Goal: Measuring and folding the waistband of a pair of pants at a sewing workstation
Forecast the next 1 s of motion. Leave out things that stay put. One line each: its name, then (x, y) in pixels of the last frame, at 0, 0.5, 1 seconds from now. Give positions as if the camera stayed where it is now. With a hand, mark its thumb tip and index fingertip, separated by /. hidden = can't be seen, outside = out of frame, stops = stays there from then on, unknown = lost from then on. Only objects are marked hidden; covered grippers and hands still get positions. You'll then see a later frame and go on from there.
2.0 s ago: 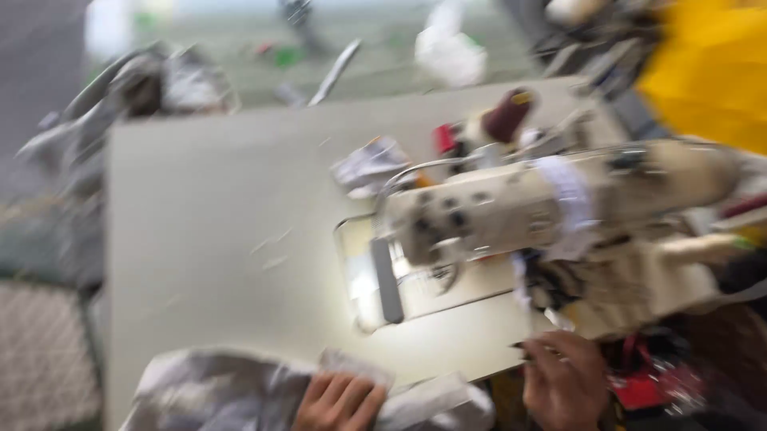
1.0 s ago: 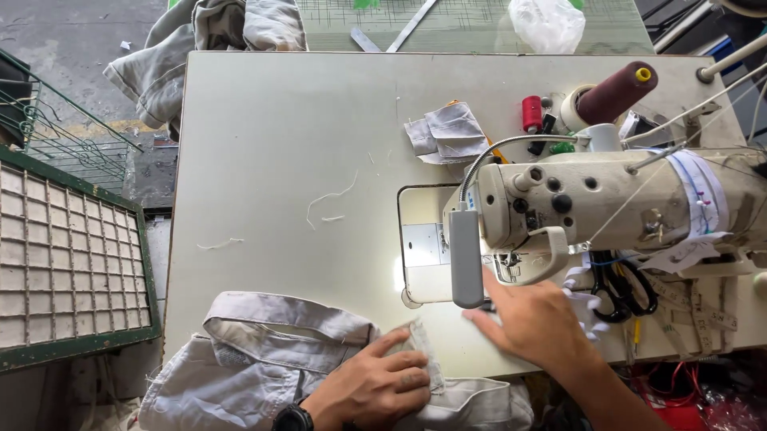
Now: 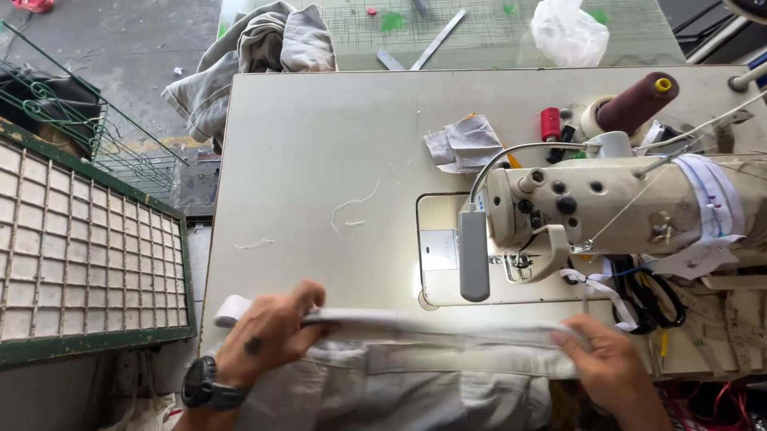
light grey pants: (401, 371) (394, 376) (394, 389)
left hand: (339, 330)/(332, 315) (264, 341)/(242, 331) (260, 347)/(220, 351)
right hand: (538, 347)/(533, 350) (621, 340)/(605, 336) (576, 355)/(583, 368)

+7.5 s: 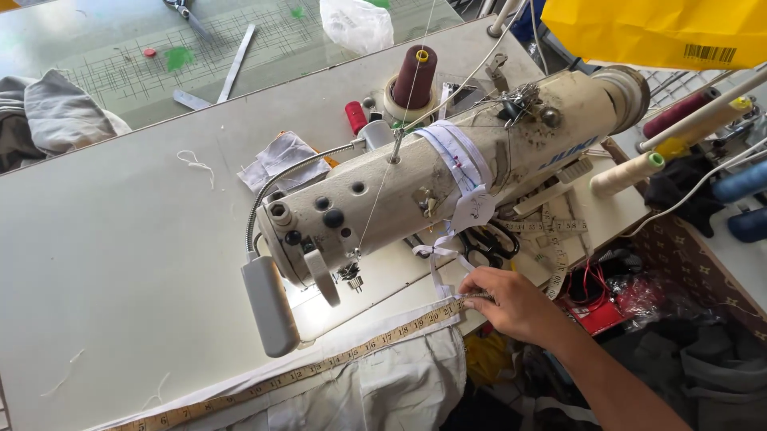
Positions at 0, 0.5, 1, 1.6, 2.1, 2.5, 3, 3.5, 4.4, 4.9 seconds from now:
light grey pants: (342, 389) (338, 392) (327, 394) (287, 428) (278, 430) (269, 413) (239, 430) outside outside outside
tan measuring tape: (294, 376) (290, 378) (272, 377) (303, 368) hidden hidden hidden hidden hidden hidden
right hand: (466, 305)/(464, 298) (462, 318)/(456, 310) (471, 306)/(452, 302) (419, 377)/(403, 347) (338, 339)/(347, 340) (336, 364)/(345, 369) (335, 379)/(344, 378) (341, 365)/(342, 350) (345, 413)/(331, 405) (323, 373)/(327, 365)

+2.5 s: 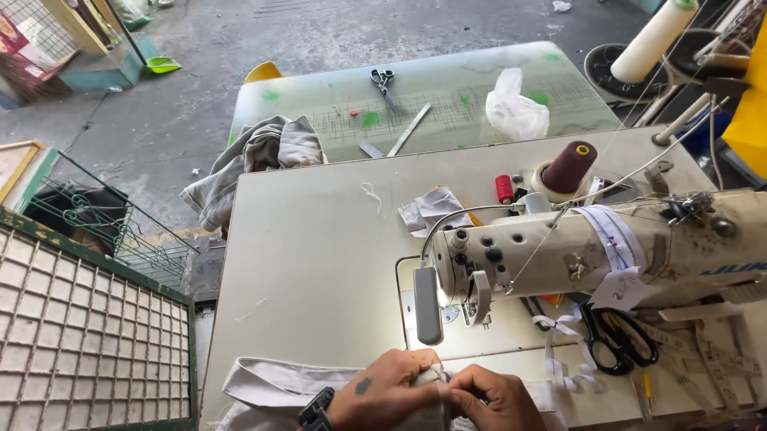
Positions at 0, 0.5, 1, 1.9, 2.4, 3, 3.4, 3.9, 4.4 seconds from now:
light grey pants: (389, 405) (367, 406) (369, 418) (395, 425) (397, 430) outside (400, 419) (404, 406) (407, 392)
left hand: (450, 399)/(417, 389) (451, 415)/(428, 397) (433, 397)/(418, 391) (442, 385)/(434, 387) (432, 379)/(432, 371) (442, 397)/(435, 403) (440, 391)/(436, 393) (437, 395)/(440, 389) (435, 340)/(423, 341)
right hand: (449, 393)/(454, 402) (455, 398)/(458, 404) (454, 395)/(457, 382) (461, 430)/(449, 418) (443, 391)/(447, 385) (446, 397)/(457, 401) (466, 325)/(469, 318) (461, 326)/(483, 330) (486, 348)/(484, 334)

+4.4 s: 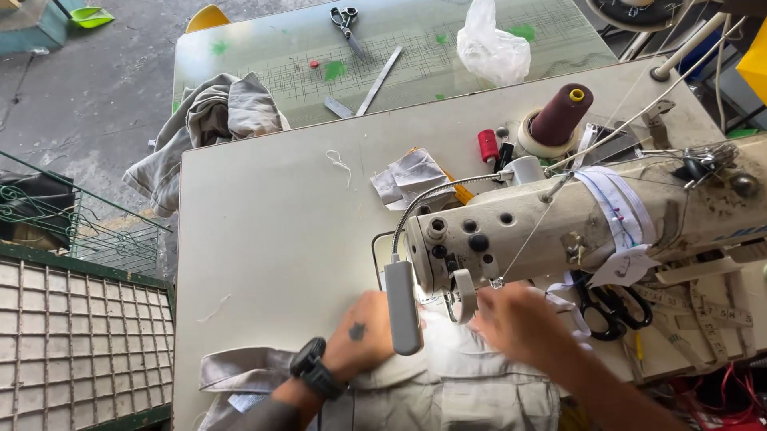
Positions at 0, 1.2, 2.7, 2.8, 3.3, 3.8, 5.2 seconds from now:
left hand: (415, 329)/(403, 332) (404, 310)/(384, 315) (410, 332)/(412, 337) (410, 330)/(405, 338) (429, 353)/(429, 325) (398, 319)/(386, 330) (387, 284)/(387, 294)
right hand: (472, 324)/(469, 309) (433, 350)/(427, 321) (451, 337)/(434, 316) (433, 350)/(430, 308) (429, 331)/(430, 329) (438, 327)/(427, 314) unknown

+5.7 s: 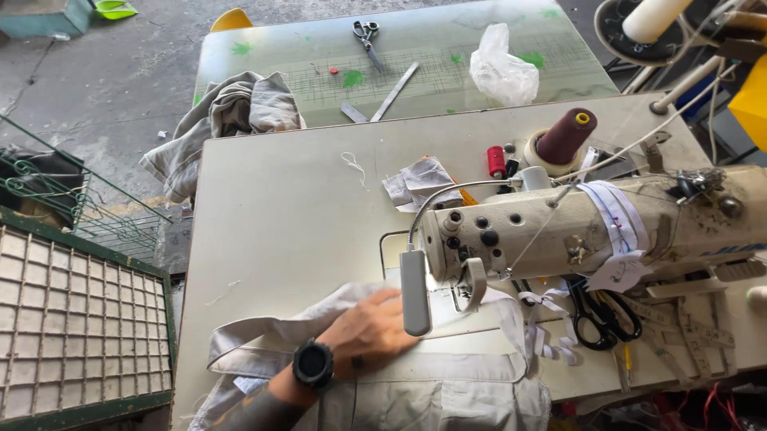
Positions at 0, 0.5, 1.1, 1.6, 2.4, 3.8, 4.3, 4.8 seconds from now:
left hand: (417, 323)/(400, 338) (422, 342)/(427, 345) (428, 347)/(410, 344) (414, 330)/(407, 329) (407, 313)/(403, 326) (396, 279)/(395, 291) (415, 300)/(393, 307) (424, 410)/(418, 411)

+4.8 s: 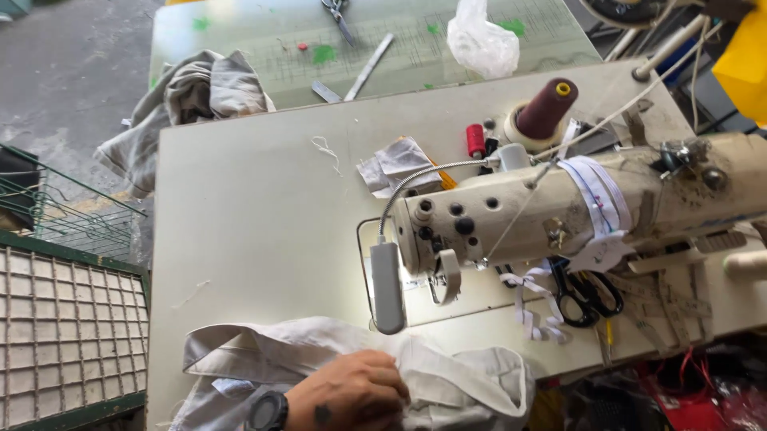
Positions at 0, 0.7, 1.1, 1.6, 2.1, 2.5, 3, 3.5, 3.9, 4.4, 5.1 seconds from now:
light grey pants: (360, 383) (370, 398) (357, 397) (352, 392) (350, 384) (350, 391) (348, 390) (344, 387) (345, 389) (345, 387) (338, 389)
small black thread snips: (505, 274) (505, 274) (495, 291) (431, 348) (442, 348) (450, 348) (447, 325) (445, 322) (444, 319) (438, 347) (400, 330)
left hand: (408, 404)/(402, 404) (420, 349)/(428, 343) (416, 333)/(388, 336) (388, 307)/(390, 313) (392, 301)/(395, 299) (406, 345)/(405, 337) (405, 329)/(405, 343) (381, 342)/(423, 316) (397, 357)/(418, 315) (400, 323)/(397, 335) (404, 318)/(395, 330)
right hand: (671, 428)/(681, 408) (478, 317)/(489, 294) (509, 303)/(499, 281) (430, 354)/(431, 344) (424, 328)/(436, 299) (432, 359)/(446, 346) (448, 334)/(446, 314) (420, 332)/(440, 341) (447, 324)/(445, 306) (419, 359)/(429, 338) (411, 330)/(426, 331)

